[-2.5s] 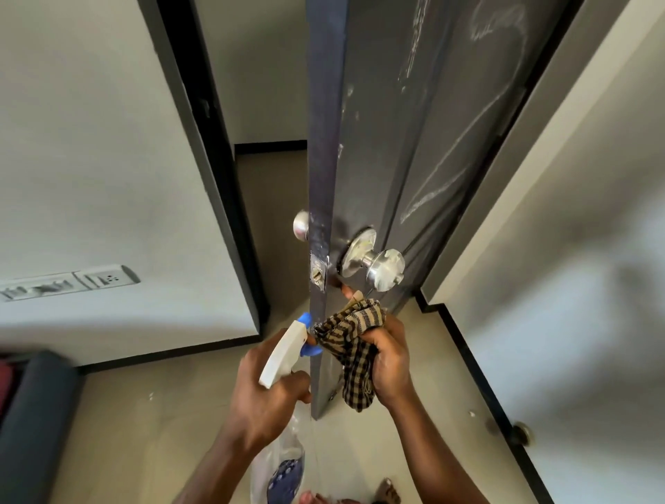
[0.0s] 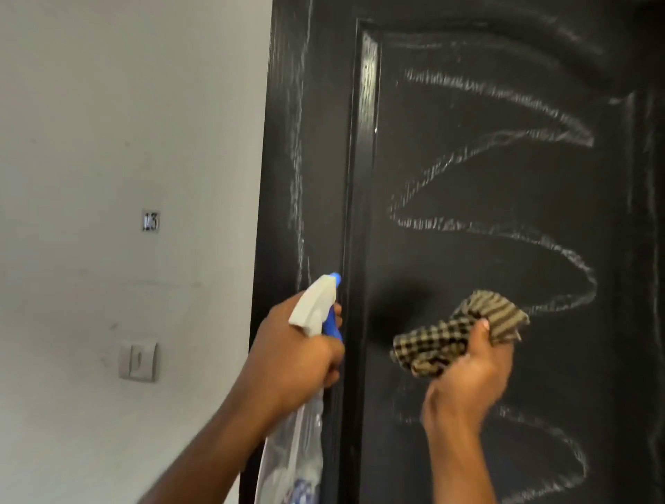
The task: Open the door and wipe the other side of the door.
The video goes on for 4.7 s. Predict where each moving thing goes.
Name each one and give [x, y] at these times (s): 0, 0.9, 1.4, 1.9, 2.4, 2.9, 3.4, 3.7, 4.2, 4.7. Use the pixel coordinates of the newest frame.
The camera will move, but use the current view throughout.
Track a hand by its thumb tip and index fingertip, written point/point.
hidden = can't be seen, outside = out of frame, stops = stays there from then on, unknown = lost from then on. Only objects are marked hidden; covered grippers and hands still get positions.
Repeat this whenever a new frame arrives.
clear spray bottle with blue label: [296, 426] [284, 163] [302, 160] [375, 134] [354, 145] [207, 129] [247, 122] [234, 110] [240, 101] [246, 104]
checkered cloth: [459, 333] [418, 113] [380, 126] [447, 118] [481, 27] outside outside outside outside outside
left hand: [332, 357]/[347, 326] [305, 44]/[308, 38] [331, 45]/[337, 39] [427, 23]/[435, 14] [394, 29]/[406, 20] [253, 14]/[260, 6] outside outside outside outside
right hand: [478, 328]/[484, 305] [404, 90]/[435, 90] [357, 134]/[381, 105] [437, 128]/[447, 91] [473, 38]/[487, 14] [307, 21]/outside outside outside outside outside

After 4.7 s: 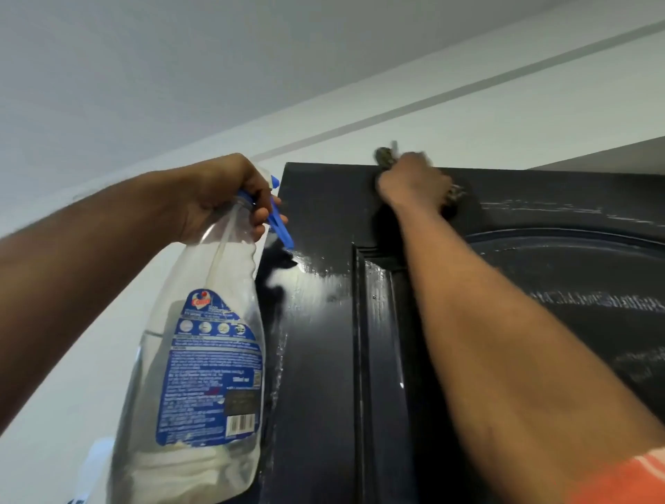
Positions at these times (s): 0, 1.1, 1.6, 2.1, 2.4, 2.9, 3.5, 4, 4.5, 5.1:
clear spray bottle with blue label: [203, 348] [455, 386] [456, 375] [514, 378] [622, 378] outside outside outside outside hidden
checkered cloth: [410, 175] [499, 196] [535, 179] [661, 189] [617, 192] outside outside outside outside outside
left hand: [261, 209]/[278, 207] [495, 238]/[509, 237] [492, 234]/[505, 231] [538, 240]/[555, 235] [642, 242]/[657, 237] outside outside outside outside outside
right hand: [396, 173]/[403, 169] [502, 212]/[487, 194] [530, 185]/[522, 180] [658, 196]/[656, 195] [613, 207]/[601, 195] outside outside outside outside outside

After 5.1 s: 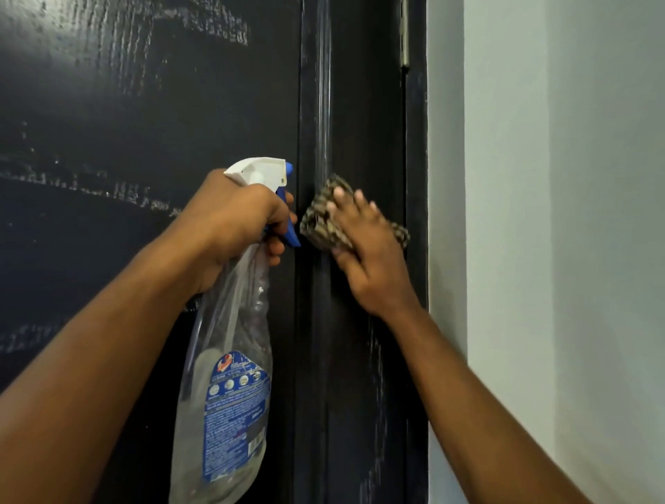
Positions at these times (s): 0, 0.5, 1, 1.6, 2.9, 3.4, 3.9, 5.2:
clear spray bottle with blue label: [229, 348] [272, 315] outside outside outside outside outside hidden
checkered cloth: [341, 218] [339, 192] [351, 315] [367, 442] hidden hidden outside outside
left hand: [277, 227]/[291, 211] [287, 219]/[301, 194] [281, 375]/[303, 326] outside/[297, 473] outside outside outside outside
right hand: [336, 245]/[332, 201] [340, 218]/[339, 168] [350, 339]/[348, 290] [362, 467]/[365, 413] unknown

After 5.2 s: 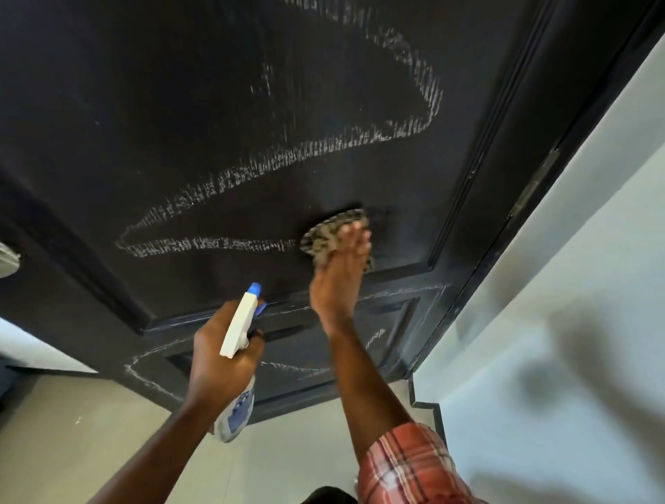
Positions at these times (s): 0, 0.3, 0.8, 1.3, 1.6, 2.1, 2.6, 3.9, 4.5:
clear spray bottle with blue label: [237, 372] [261, 363] [187, 375] [119, 385] [108, 387] [91, 388] [99, 371] [106, 344] [152, 313]
checkered cloth: [336, 239] [424, 240] [317, 255] [186, 258] [248, 254] [139, 272] [299, 227] [309, 175] [216, 170]
left hand: [262, 334]/[259, 306] [275, 328]/[265, 295] [202, 338]/[187, 306] [133, 350]/[123, 321] [132, 348]/[113, 321] [112, 349]/[97, 321] [123, 317]/[98, 290] [122, 288]/[105, 259] [163, 256]/[140, 218]
right hand: [331, 248]/[353, 221] [405, 240]/[442, 235] [314, 270]/[334, 244] [173, 271]/[192, 238] [241, 267]/[265, 239] [131, 284]/[137, 254] [274, 237]/[311, 222] [296, 195]/[320, 159] [220, 197]/[198, 147]

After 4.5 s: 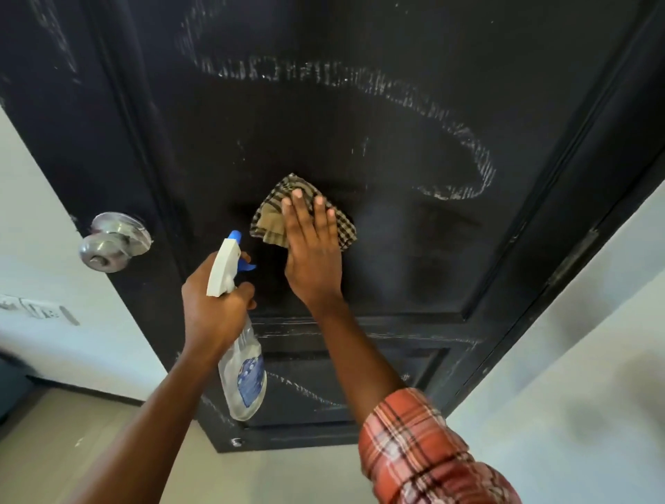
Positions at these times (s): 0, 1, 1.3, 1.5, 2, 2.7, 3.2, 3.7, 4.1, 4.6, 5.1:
clear spray bottle with blue label: [239, 335] [379, 318] [358, 323] [327, 318] [319, 279] [291, 265] [173, 258] [89, 255] [87, 258] [44, 248] [94, 247]
checkered cloth: [301, 216] [487, 222] [441, 191] [356, 194] [522, 158] [544, 138] [293, 124] [262, 135] [356, 162] [209, 170] [243, 223]
dark panelled door with silver knob: [343, 187] [343, 187] [343, 187] [343, 187] [343, 187] [343, 187] [366, 164] [362, 155] [375, 159] [365, 148] [371, 141]
left hand: [252, 285]/[244, 252] [378, 276]/[384, 246] [358, 282]/[362, 253] [329, 276]/[331, 248] [338, 222]/[347, 194] [306, 204]/[314, 174] [192, 191]/[195, 164] [119, 186]/[115, 155] [110, 189]/[104, 158] [79, 179]/[54, 141] [128, 179]/[114, 145]
right hand: [298, 239]/[292, 197] [467, 233]/[502, 211] [414, 203]/[449, 176] [342, 213]/[354, 171] [485, 160]/[523, 159] [520, 140]/[560, 146] [298, 152]/[319, 102] [238, 145]/[287, 116] [331, 174]/[373, 164] [213, 196]/[187, 147] [255, 237]/[216, 212]

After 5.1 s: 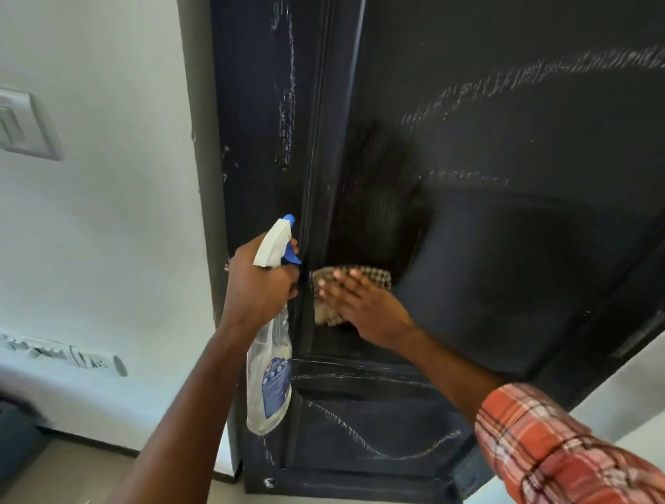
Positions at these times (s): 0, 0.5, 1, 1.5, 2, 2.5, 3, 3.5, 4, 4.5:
clear spray bottle with blue label: [270, 335] [288, 315] [337, 292] [399, 280] [432, 279] [486, 284] [410, 283] [329, 279] [264, 270] [275, 257]
checkered cloth: [348, 294] [356, 213] [494, 164] [462, 161] [638, 168] outside [424, 130] [549, 120] [479, 94] [359, 76]
dark panelled door with silver knob: [462, 223] [467, 219] [479, 209] [498, 182] stops
left hand: [297, 268]/[297, 241] [305, 256]/[313, 234] [360, 236]/[370, 212] [420, 226]/[435, 204] [455, 221]/[473, 193] [508, 222]/[530, 194] [420, 224]/[438, 199] [346, 223]/[364, 195] [286, 209]/[302, 180] [299, 198]/[315, 166]
right hand: [356, 307]/[325, 283] [364, 238]/[332, 204] [470, 189]/[510, 146] [448, 186]/[459, 140] [607, 170]/[647, 167] [641, 174]/outside [409, 168]/[407, 112] [507, 128]/[553, 122] [453, 121]/[495, 80] [348, 107]/[342, 50]

